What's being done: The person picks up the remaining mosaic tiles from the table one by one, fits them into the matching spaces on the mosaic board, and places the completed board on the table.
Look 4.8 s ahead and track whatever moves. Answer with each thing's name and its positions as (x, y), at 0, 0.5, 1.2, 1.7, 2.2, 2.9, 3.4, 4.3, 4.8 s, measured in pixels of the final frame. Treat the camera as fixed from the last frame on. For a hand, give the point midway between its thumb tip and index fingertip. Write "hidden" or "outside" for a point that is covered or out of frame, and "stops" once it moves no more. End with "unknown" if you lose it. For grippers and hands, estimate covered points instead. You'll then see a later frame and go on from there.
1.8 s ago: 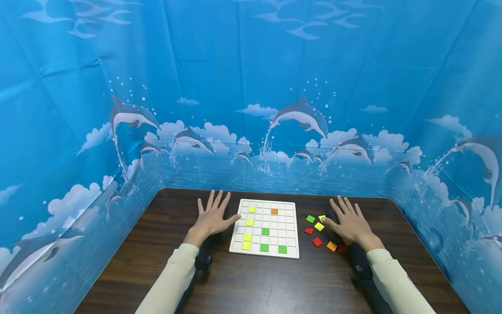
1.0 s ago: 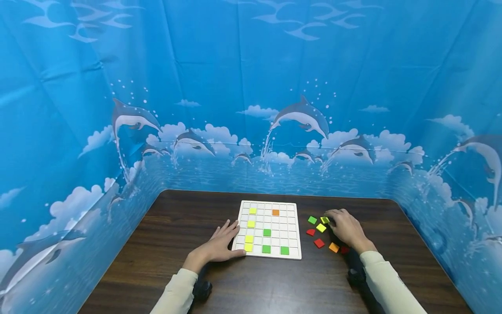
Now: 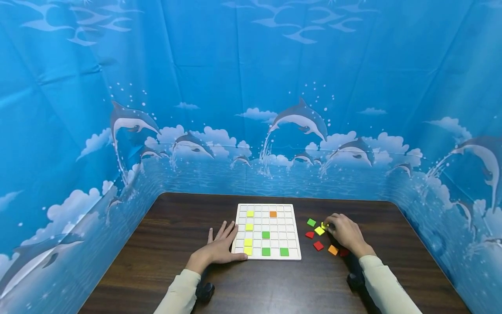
yellow square mosaic tile: (325, 226) (324, 226) (319, 221) (307, 219) (296, 216) (277, 216) (269, 217) (257, 217) (252, 218)
right hand: (320, 228) (319, 228) (314, 224) (303, 222) (289, 221) (271, 221) (264, 220) (251, 219) (245, 219)

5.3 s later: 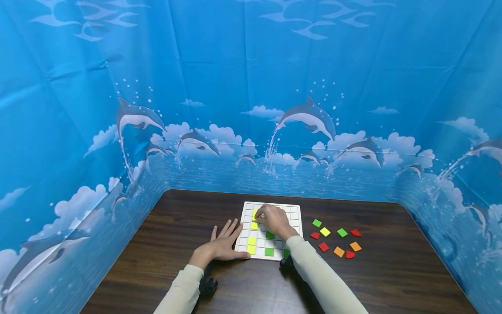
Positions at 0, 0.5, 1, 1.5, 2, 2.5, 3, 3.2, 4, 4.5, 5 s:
right hand: (249, 219) (250, 221) (251, 222) (255, 220) (265, 219) (280, 220) (295, 221) (300, 222) (319, 227) (318, 234) (318, 236)

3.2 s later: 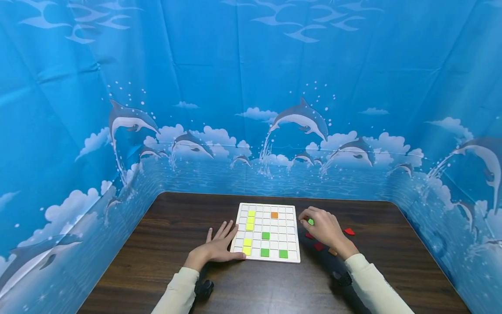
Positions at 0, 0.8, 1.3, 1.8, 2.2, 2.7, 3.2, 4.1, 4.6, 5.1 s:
yellow square mosaic tile: (320, 231) (320, 231) (317, 230) (318, 231) (318, 230) (319, 230) (315, 228) (294, 224) (280, 225) (268, 227)
right hand: (294, 222) (314, 227) (312, 234) (313, 235) (315, 235) (315, 235) (311, 233) (290, 230) (276, 230) (263, 230)

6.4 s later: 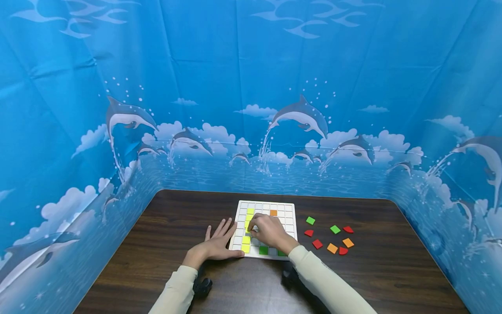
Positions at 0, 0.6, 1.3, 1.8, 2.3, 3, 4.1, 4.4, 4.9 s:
right hand: (243, 232) (243, 234) (245, 236) (250, 233) (266, 228) (293, 220) (304, 223) stops

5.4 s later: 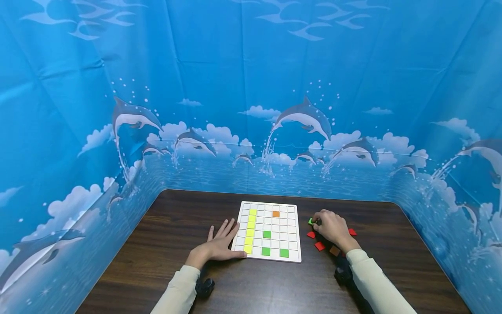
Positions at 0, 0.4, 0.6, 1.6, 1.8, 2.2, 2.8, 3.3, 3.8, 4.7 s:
green square mosaic tile: (311, 222) (309, 221) (307, 221) (286, 222) (280, 224) (270, 226) (268, 239) (267, 241) stops
right hand: (308, 226) (305, 225) (303, 225) (281, 227) (275, 229) (265, 230) (261, 239) (262, 244) (262, 245) (266, 241)

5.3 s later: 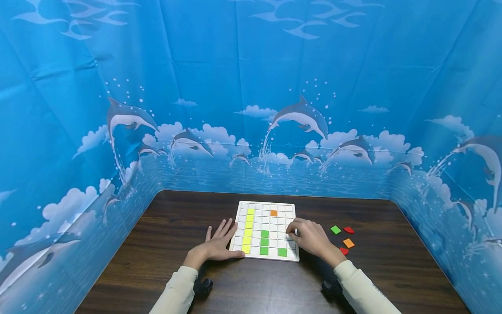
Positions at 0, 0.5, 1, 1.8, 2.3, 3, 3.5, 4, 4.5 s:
green square mosaic tile: (336, 229) (336, 229) (336, 229) (336, 231) (337, 231) (331, 231) (319, 232) (307, 233) (293, 236)
right hand: (282, 236) (298, 232) (316, 229) (330, 232) (331, 233) (324, 234) (312, 234) (299, 236) (286, 240)

